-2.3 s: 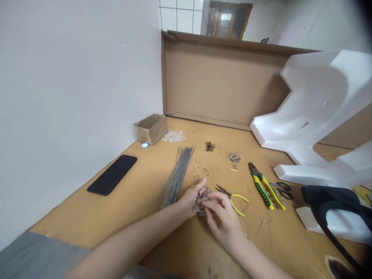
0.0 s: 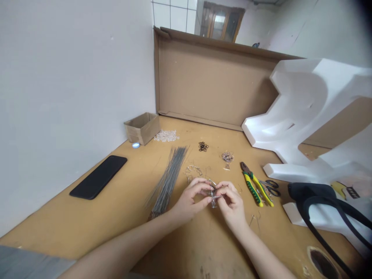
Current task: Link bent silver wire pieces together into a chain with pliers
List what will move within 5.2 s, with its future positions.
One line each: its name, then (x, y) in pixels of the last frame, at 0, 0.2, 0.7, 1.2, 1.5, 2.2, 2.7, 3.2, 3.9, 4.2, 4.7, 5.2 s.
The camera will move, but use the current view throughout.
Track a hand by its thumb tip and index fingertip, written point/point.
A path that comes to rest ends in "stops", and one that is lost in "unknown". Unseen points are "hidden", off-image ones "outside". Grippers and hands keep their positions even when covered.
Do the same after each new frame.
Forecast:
linked bent silver wire piece: (213, 195) (212, 196) (207, 194) (201, 193) (198, 198) (199, 201) (199, 199) (203, 192) (200, 197) (201, 198) stops
left hand: (211, 199)/(215, 192) (208, 200)/(214, 192) (200, 196)/(200, 197) (191, 192)/(191, 190) (190, 194)/(191, 194) (193, 193)/(194, 193) (195, 193)/(196, 193) (198, 186)/(204, 190) (205, 187)/(202, 194) (205, 188)/(204, 193) (209, 190)/(205, 194) (207, 187)/(205, 193)
right hand: (219, 196)/(216, 200) (218, 199)/(214, 200) (215, 204)/(211, 199) (212, 209)/(210, 194) (215, 205)/(214, 191) (206, 207)/(207, 188) (209, 202)/(203, 195) (215, 196)/(210, 191) (210, 198)/(207, 190) (210, 199)/(206, 190) (210, 200)/(204, 190) (210, 200)/(204, 195)

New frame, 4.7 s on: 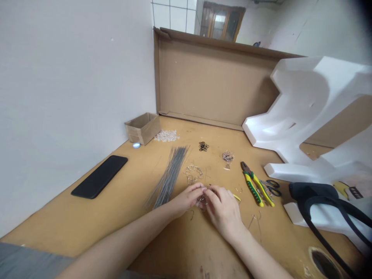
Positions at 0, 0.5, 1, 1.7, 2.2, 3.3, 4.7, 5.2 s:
linked bent silver wire piece: (201, 201) (202, 199) (212, 191) (215, 193) (214, 194) (210, 191) (209, 194) (212, 191)
left hand: (209, 190)/(205, 194) (207, 187)/(205, 193) (211, 204)/(209, 182) (209, 203)/(215, 195) (209, 204)/(213, 191) (203, 196)/(208, 186) (203, 198)/(206, 191) (204, 190)/(205, 186)
right hand: (209, 200)/(203, 190) (210, 199)/(204, 195) (217, 189)/(217, 190) (214, 188)/(216, 188) (213, 190)/(215, 191) (214, 191)/(214, 191) (217, 193)/(209, 189) (221, 189)/(213, 183)

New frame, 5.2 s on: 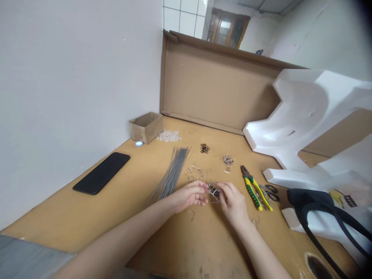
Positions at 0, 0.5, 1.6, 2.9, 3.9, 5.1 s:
linked bent silver wire piece: (213, 193) (207, 197) (201, 200) (200, 201) (201, 201) (201, 205)
left hand: (206, 191)/(207, 188) (203, 185)/(204, 181) (184, 205)/(202, 197) (187, 202)/(200, 196) (195, 198)/(195, 200) (194, 209)/(196, 205)
right hand: (222, 191)/(215, 185) (217, 197)/(208, 184) (211, 200)/(206, 187) (213, 203)/(205, 193) (209, 201)/(202, 194) (210, 205)/(201, 194)

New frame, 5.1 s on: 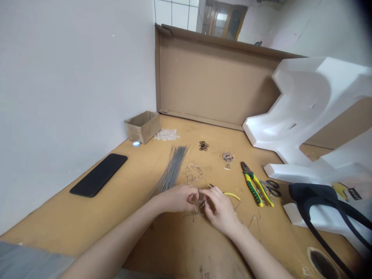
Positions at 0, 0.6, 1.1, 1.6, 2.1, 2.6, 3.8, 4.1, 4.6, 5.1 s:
left hand: (193, 207)/(195, 204) (200, 195)/(190, 198) (198, 194)/(194, 193) (191, 205)/(197, 185) (195, 203)/(202, 191) (196, 201)/(200, 192) (198, 189)/(201, 187) (200, 189)/(201, 186) (198, 188)/(199, 183) (199, 190)/(194, 182)
right hand: (209, 203)/(200, 192) (205, 208)/(200, 202) (210, 202)/(205, 203) (211, 200)/(206, 202) (209, 202)/(204, 208) (205, 204)/(201, 201) (212, 195)/(209, 188) (211, 196)/(208, 190) (203, 205)/(202, 208) (201, 213)/(194, 211)

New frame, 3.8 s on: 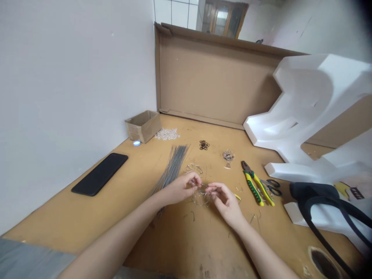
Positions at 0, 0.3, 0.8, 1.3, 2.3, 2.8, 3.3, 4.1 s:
linked bent silver wire piece: (201, 195) (200, 196) (196, 198) (193, 202) (186, 209) (189, 210) (194, 213) (214, 190)
left hand: (199, 188)/(201, 186) (200, 188)/(202, 186) (199, 187)/(200, 182) (199, 189)/(195, 181) (196, 185)/(198, 185) (200, 187)/(204, 187) (208, 197)/(207, 189) (205, 192)/(205, 184)
right hand: (212, 194)/(209, 187) (211, 195)/(208, 189) (203, 204)/(202, 207) (201, 212)/(194, 210) (204, 210)/(203, 205) (199, 206)/(206, 186) unknown

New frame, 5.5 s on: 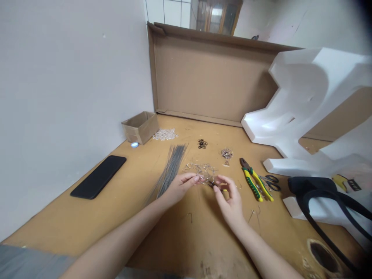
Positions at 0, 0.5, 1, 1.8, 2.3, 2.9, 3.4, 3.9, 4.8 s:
linked bent silver wire piece: (207, 178) (210, 181) (211, 181) (212, 188) (198, 185) (198, 192) (199, 189) (201, 191) (204, 193)
left hand: (201, 178)/(204, 180) (205, 186)/(209, 187) (200, 180)/(204, 179) (206, 203)/(211, 174) (198, 180)/(198, 178) (198, 187)/(198, 186) (200, 182)/(201, 182) (203, 186)/(204, 187) (204, 189)/(207, 186)
right hand: (216, 188)/(218, 179) (213, 191)/(215, 176) (215, 186)/(217, 179) (216, 186)/(215, 181) (212, 192)/(208, 184) (217, 189)/(218, 179) (205, 201)/(205, 184) (205, 195)/(206, 193) (210, 194)/(210, 193)

